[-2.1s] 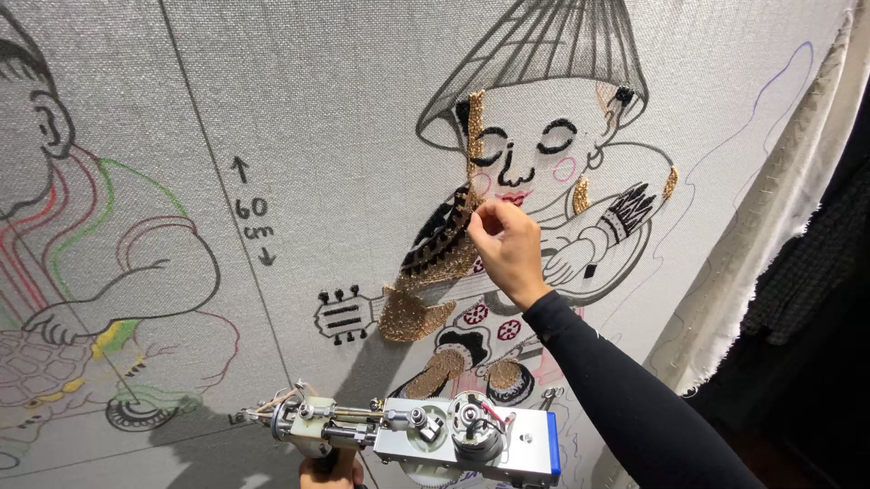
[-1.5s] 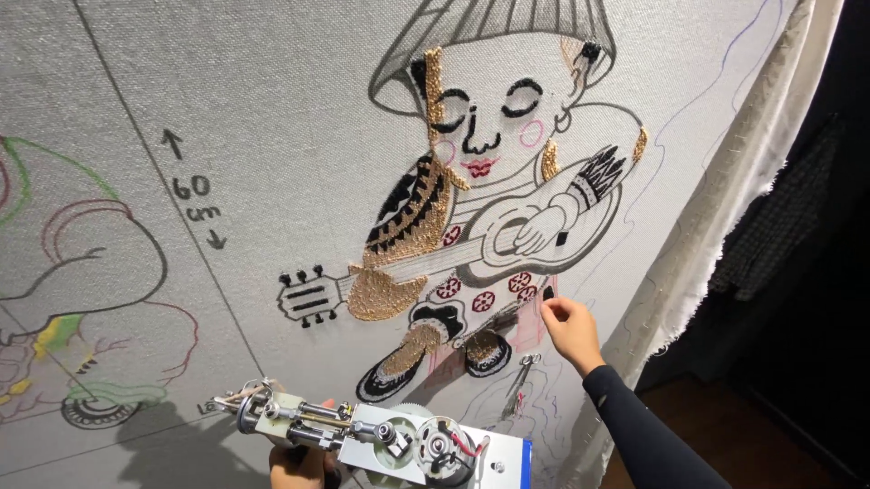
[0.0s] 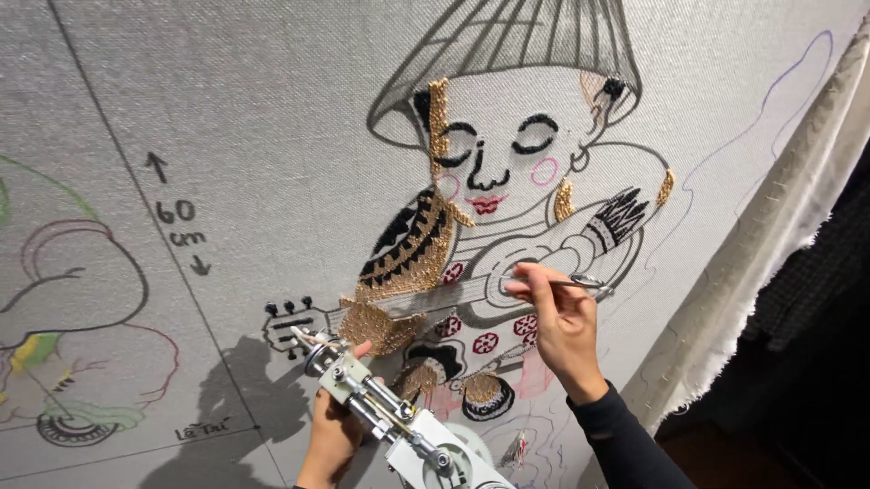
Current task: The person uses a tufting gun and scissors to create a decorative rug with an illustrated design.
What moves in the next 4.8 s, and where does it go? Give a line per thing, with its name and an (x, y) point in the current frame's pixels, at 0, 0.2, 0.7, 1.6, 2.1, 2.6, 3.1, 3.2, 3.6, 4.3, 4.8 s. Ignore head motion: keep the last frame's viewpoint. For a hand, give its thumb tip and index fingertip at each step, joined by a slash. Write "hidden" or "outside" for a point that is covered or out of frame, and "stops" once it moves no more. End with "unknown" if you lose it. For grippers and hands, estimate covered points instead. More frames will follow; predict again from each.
white and blue tufting gun: (424, 454) (430, 435) (427, 427) (427, 421) (429, 415) (435, 415) stops
slim silver scissors: (563, 283) (528, 238) (495, 233) (481, 227) (477, 230) stops
left hand: (373, 387)/(367, 350) (367, 391)/(366, 337) (359, 395)/(367, 381) (357, 388)/(351, 385) (363, 386)/(359, 375) (366, 386)/(357, 368) stops
right hand: (537, 275)/(526, 263) (508, 232)/(484, 220) (468, 222)/(464, 208) (459, 213)/(459, 205) (461, 215)/(460, 205) (458, 213)/(457, 205) (463, 211)/(462, 203) (458, 208)/(456, 201) (467, 214)/(463, 205) (460, 210)/(458, 203) (465, 215)/(462, 207)

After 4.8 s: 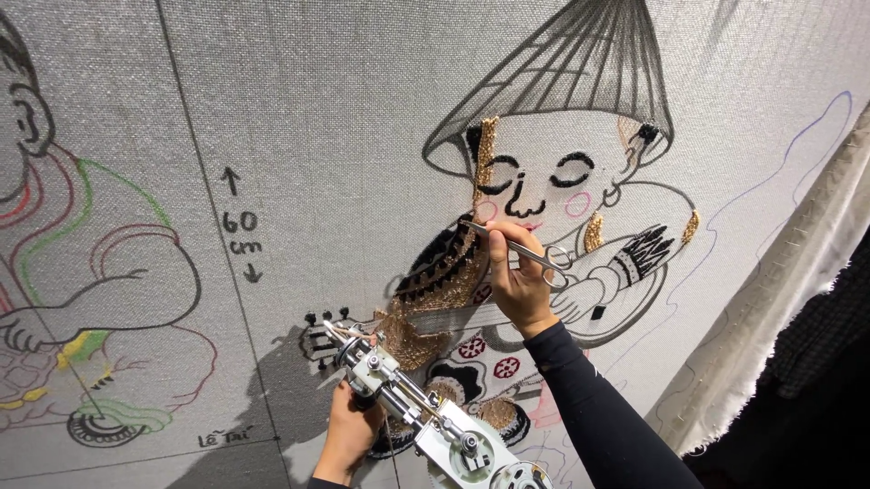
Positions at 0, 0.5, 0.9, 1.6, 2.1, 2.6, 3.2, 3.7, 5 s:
white and blue tufting gun: (449, 433) (449, 432) (449, 436) (449, 435) (450, 437) (451, 434) (454, 443) (452, 445) (457, 455)
left hand: (382, 401)/(374, 380) (383, 401)/(376, 385) (384, 402)/(383, 387) (384, 403)/(384, 388) (384, 400)/(385, 372) (385, 400)/(386, 389) (388, 408)/(392, 392) (390, 411)/(384, 390) (392, 420)/(385, 397)

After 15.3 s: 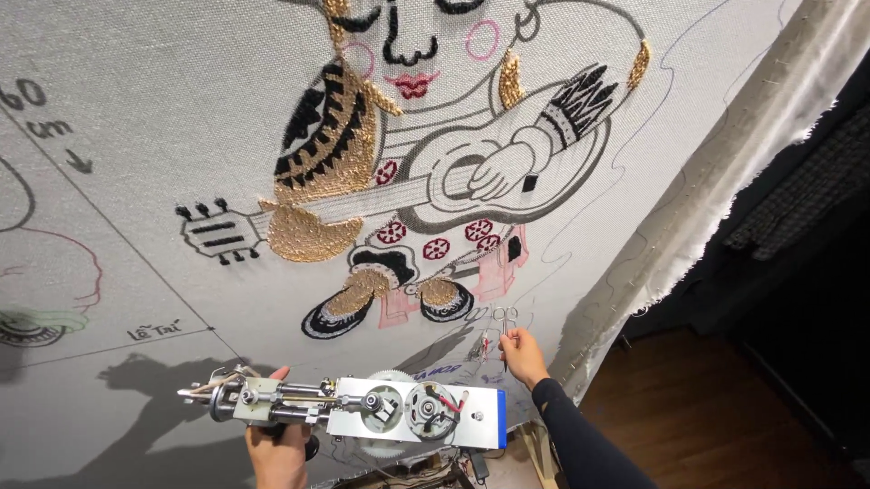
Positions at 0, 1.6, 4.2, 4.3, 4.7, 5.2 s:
white and blue tufting gun: (356, 410) (387, 400) (506, 377) (518, 365) (573, 331) (562, 297)
slim silver scissors: (500, 326) outside stops
left hand: (308, 404)/(286, 371) (325, 390)/(310, 361) (414, 371)/(403, 353) (416, 356)/(408, 334) (438, 280)/(447, 273) (442, 245)/(445, 250)

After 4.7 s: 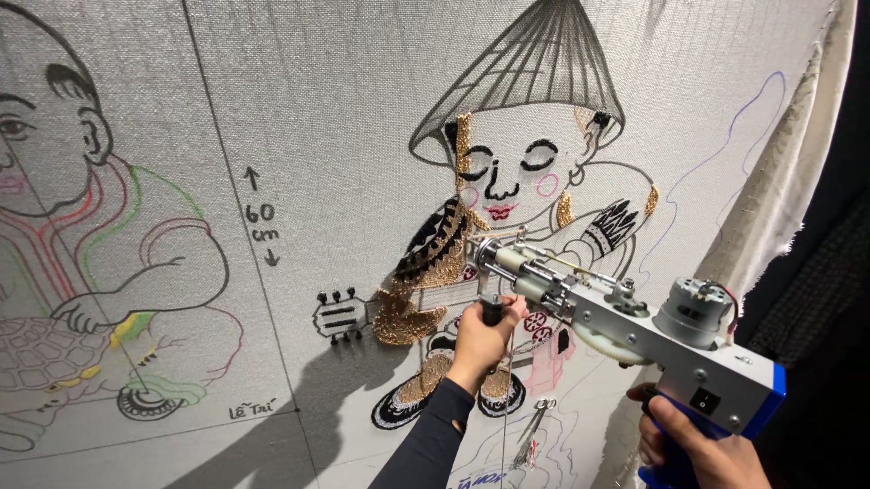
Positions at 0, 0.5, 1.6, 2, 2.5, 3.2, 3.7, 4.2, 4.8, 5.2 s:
white and blue tufting gun: (623, 329) (617, 297) (601, 286) (569, 284) (565, 283) (560, 287) (559, 280) (560, 276) (560, 270) (597, 288)
left hand: (519, 307)/(520, 305) (520, 282)/(518, 287) (516, 274)/(511, 277) (502, 265)/(497, 264) (501, 264)/(490, 254) (498, 263)/(496, 259) (492, 261)/(490, 259) (490, 254)/(486, 240) (496, 251)/(487, 236) (502, 271)/(506, 272)
right hand: (653, 403)/(638, 397) (637, 360)/(623, 367) (606, 353)/(600, 358) (561, 345)/(567, 354) (556, 347)/(566, 363) (550, 348)/(565, 367) (549, 341)/(560, 363) (546, 337)/(559, 363) (551, 339)/(564, 355) (620, 362)/(606, 354)

